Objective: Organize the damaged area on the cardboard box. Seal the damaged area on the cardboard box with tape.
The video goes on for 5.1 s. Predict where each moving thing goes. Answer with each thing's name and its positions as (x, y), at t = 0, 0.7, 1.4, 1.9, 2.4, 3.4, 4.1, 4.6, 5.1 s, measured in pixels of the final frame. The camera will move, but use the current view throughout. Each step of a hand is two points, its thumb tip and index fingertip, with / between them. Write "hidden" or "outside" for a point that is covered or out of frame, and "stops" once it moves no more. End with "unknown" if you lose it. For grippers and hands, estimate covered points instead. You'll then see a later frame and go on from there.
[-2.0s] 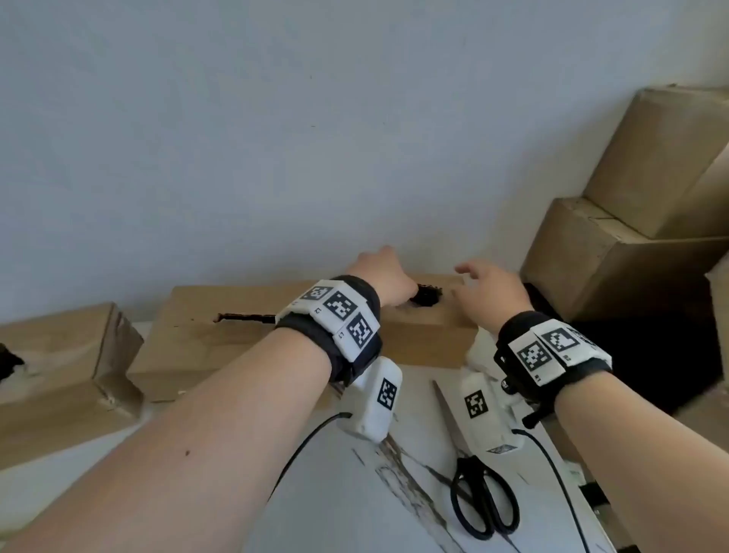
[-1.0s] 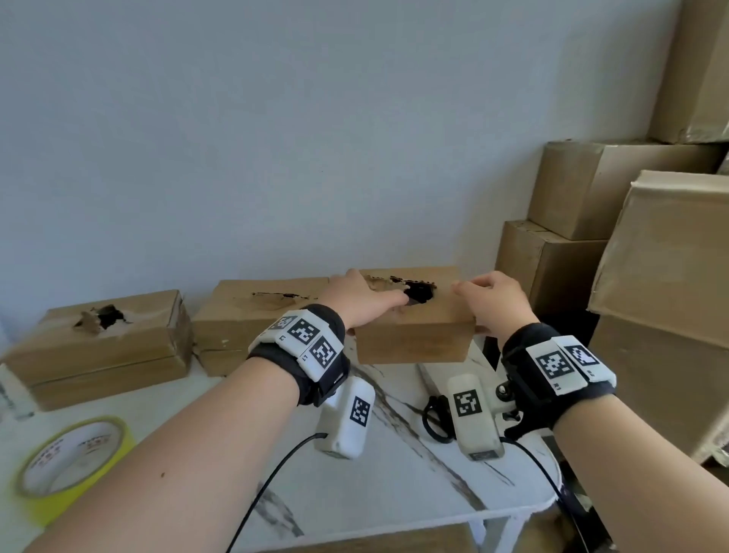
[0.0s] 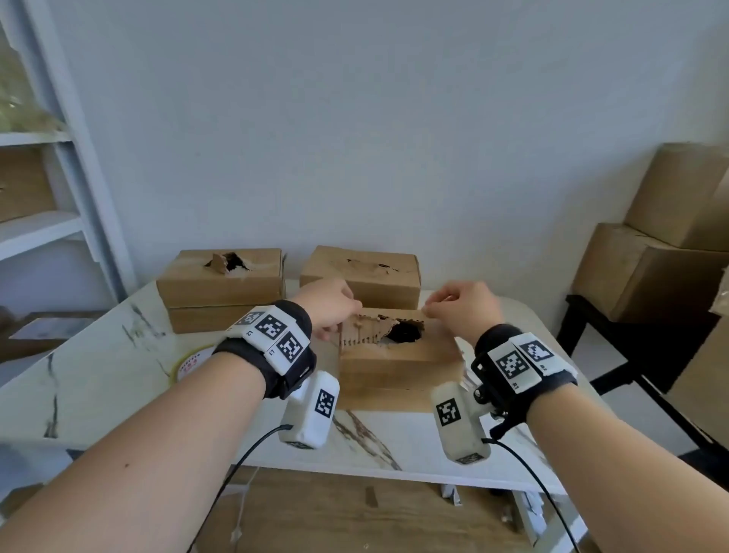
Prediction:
small torn cardboard box: (399, 360) (382, 360) (381, 358) (393, 358) (394, 358) (368, 354) stops
yellow tape roll: (194, 365) (194, 365) (194, 365) (194, 365) (194, 365) (194, 365) (232, 367) (283, 295) (349, 278)
left hand: (359, 300)/(354, 298) (364, 293)/(366, 310) (375, 337)/(380, 307) (368, 298)/(372, 304) (349, 305)/(361, 305) (273, 290)/(278, 291) (228, 363)/(237, 357) (291, 273)/(277, 286) (375, 241)/(359, 257)
right hand: (426, 310)/(427, 310) (373, 321)/(389, 326) (396, 326)/(394, 318) (392, 331)/(405, 328) (396, 334)/(403, 331) (309, 306)/(310, 309) (264, 356)/(233, 345) (298, 304)/(291, 274) (373, 272)/(361, 243)

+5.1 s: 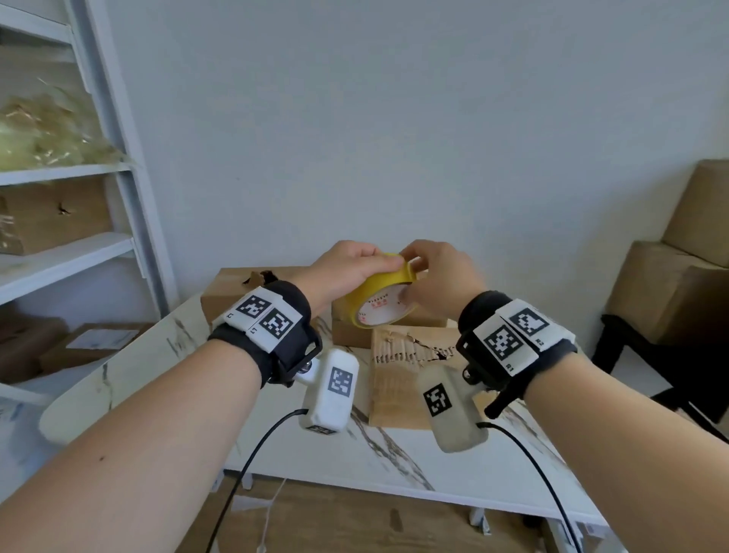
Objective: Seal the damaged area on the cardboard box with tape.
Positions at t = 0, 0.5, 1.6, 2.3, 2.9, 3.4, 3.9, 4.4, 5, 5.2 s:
yellow tape roll: (380, 296) (424, 284) (411, 279) (401, 303) (393, 296) (383, 297) (381, 312) (389, 302) (337, 343) (338, 353)
left hand: (408, 262)/(393, 277) (420, 259)/(411, 276) (404, 242)/(406, 260) (425, 287)/(421, 280) (419, 278)/(393, 286) (421, 277)/(385, 283) (422, 283)/(382, 294) (405, 251)/(378, 280) (370, 312)/(334, 304) (367, 325)/(337, 311)
right hand: (405, 292)/(393, 264) (441, 304)/(435, 275) (435, 278)/(433, 246) (422, 276)/(430, 283) (430, 277)/(435, 283) (423, 282)/(434, 285) (425, 296)/(441, 295) (438, 297)/(448, 296) (473, 328)/(485, 323) (472, 344)/(477, 341)

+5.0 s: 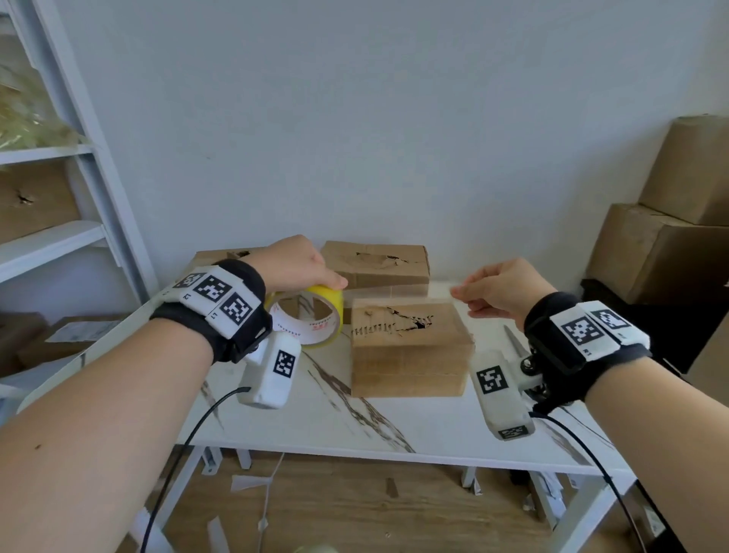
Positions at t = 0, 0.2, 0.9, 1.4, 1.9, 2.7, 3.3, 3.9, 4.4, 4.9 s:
small torn cardboard box: (409, 347) (409, 347) (409, 347) (409, 347) (409, 347) (413, 346) (413, 346) (400, 352) (387, 349) (380, 323)
yellow tape roll: (306, 314) (308, 323) (321, 335) (322, 338) (325, 345) (325, 349) (324, 351) (325, 351) (311, 332) (348, 248)
left hand: (346, 284)/(307, 278) (344, 298)/(310, 285) (368, 310)/(323, 307) (370, 313)/(324, 309) (376, 324)/(328, 325) (377, 332)/(318, 326) (374, 332)/(319, 333) (366, 316)/(328, 328) (347, 299)/(329, 311) (374, 205)/(339, 222)
right hand: (450, 295)/(461, 289) (449, 311)/(454, 309) (452, 314)/(464, 314) (453, 317)/(467, 318) (453, 323)/(468, 323) (438, 315)/(447, 293) (424, 314)/(440, 303) (358, 359)/(368, 289) (345, 352)/(345, 282) (365, 302)/(365, 252)

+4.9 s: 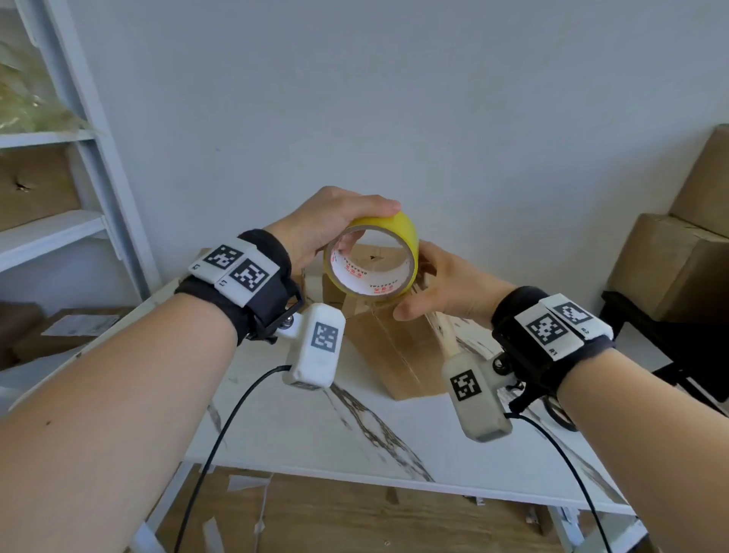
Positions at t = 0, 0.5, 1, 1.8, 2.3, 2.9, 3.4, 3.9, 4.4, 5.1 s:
small torn cardboard box: (401, 340) (441, 331) (454, 327) (466, 329) (479, 330) (491, 335) (495, 330) (494, 325) (493, 324) (495, 331)
yellow tape roll: (371, 257) (375, 259) (352, 248) (383, 293) (410, 315) (419, 326) (419, 297) (404, 295) (370, 308) (400, 335)
left hand: (402, 210)/(362, 227) (418, 224)/(376, 216) (401, 232)/(362, 206) (423, 270)/(393, 262) (442, 291)/(424, 279) (450, 281)/(426, 305) (440, 263)/(431, 280) (434, 256)/(418, 276) (409, 282)/(374, 277) (435, 303)/(413, 311)
right hand: (388, 317)/(385, 259) (454, 315)/(444, 258) (469, 315)/(461, 257) (498, 329)/(492, 269) (493, 272)/(486, 257) (448, 287)/(475, 275) (476, 308)/(486, 252) (505, 300)/(503, 254) (520, 301)/(518, 270) (535, 312)/(521, 293)

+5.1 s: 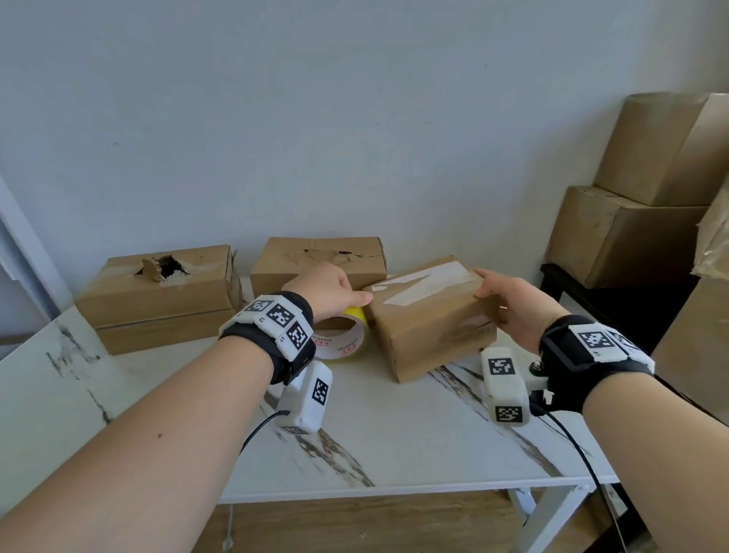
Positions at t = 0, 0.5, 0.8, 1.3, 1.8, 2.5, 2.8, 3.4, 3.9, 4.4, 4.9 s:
small torn cardboard box: (433, 317) (431, 323) (429, 323) (425, 331) (403, 342) (358, 357) (316, 322) (346, 323) (379, 322) (384, 326) (380, 330)
yellow tape roll: (337, 332) (344, 333) (346, 328) (344, 329) (321, 327) (278, 326) (241, 243) (265, 263) (262, 288) (280, 312) (291, 325)
left hand: (372, 295)/(349, 306) (380, 293)/(366, 300) (382, 292)/(371, 301) (358, 289)/(349, 302) (342, 293)/(319, 303) (311, 285)/(298, 297) (262, 192)/(232, 215) (302, 217)/(268, 228) (301, 253)/(266, 261) (322, 276)/(295, 296) (339, 290)/(289, 289)
right hand: (469, 294)/(457, 276) (446, 278)/(461, 295) (462, 281)/(451, 261) (401, 329)/(381, 280) (386, 366)/(352, 284) (319, 379)/(296, 289) (279, 312)/(280, 223) (351, 309)/(335, 237) (406, 309)/(380, 240) (415, 310)/(376, 263) (343, 308)/(341, 235)

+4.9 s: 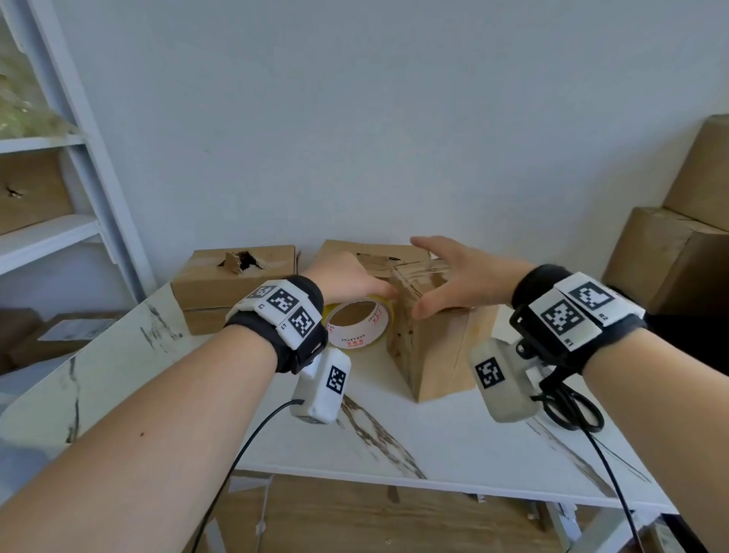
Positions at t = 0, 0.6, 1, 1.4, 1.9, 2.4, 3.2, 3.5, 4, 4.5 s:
small torn cardboard box: (439, 333) (453, 322) (456, 325) (447, 324) (451, 329) (456, 329) (456, 331) (455, 331) (454, 345) (446, 345)
yellow tape roll: (357, 320) (393, 297) (396, 289) (358, 295) (343, 341) (345, 349) (351, 347) (354, 359) (358, 348) (358, 354)
left hand: (401, 293)/(358, 288) (407, 256)/(400, 270) (419, 238)/(391, 276) (393, 252)/(368, 269) (387, 308)/(350, 324) (392, 322)/(346, 331) (402, 307)/(354, 330) (407, 329)/(358, 342) (412, 326)/(362, 327) (411, 325)/(360, 320)
right hand: (407, 309)/(405, 242) (452, 305)/(435, 251) (466, 291)/(471, 243) (473, 288)/(488, 256) (485, 298)/(491, 281) (486, 298)/(492, 290) (490, 303)/(496, 301) (487, 302)/(494, 300) (493, 314)/(483, 315) (455, 296)/(480, 298)

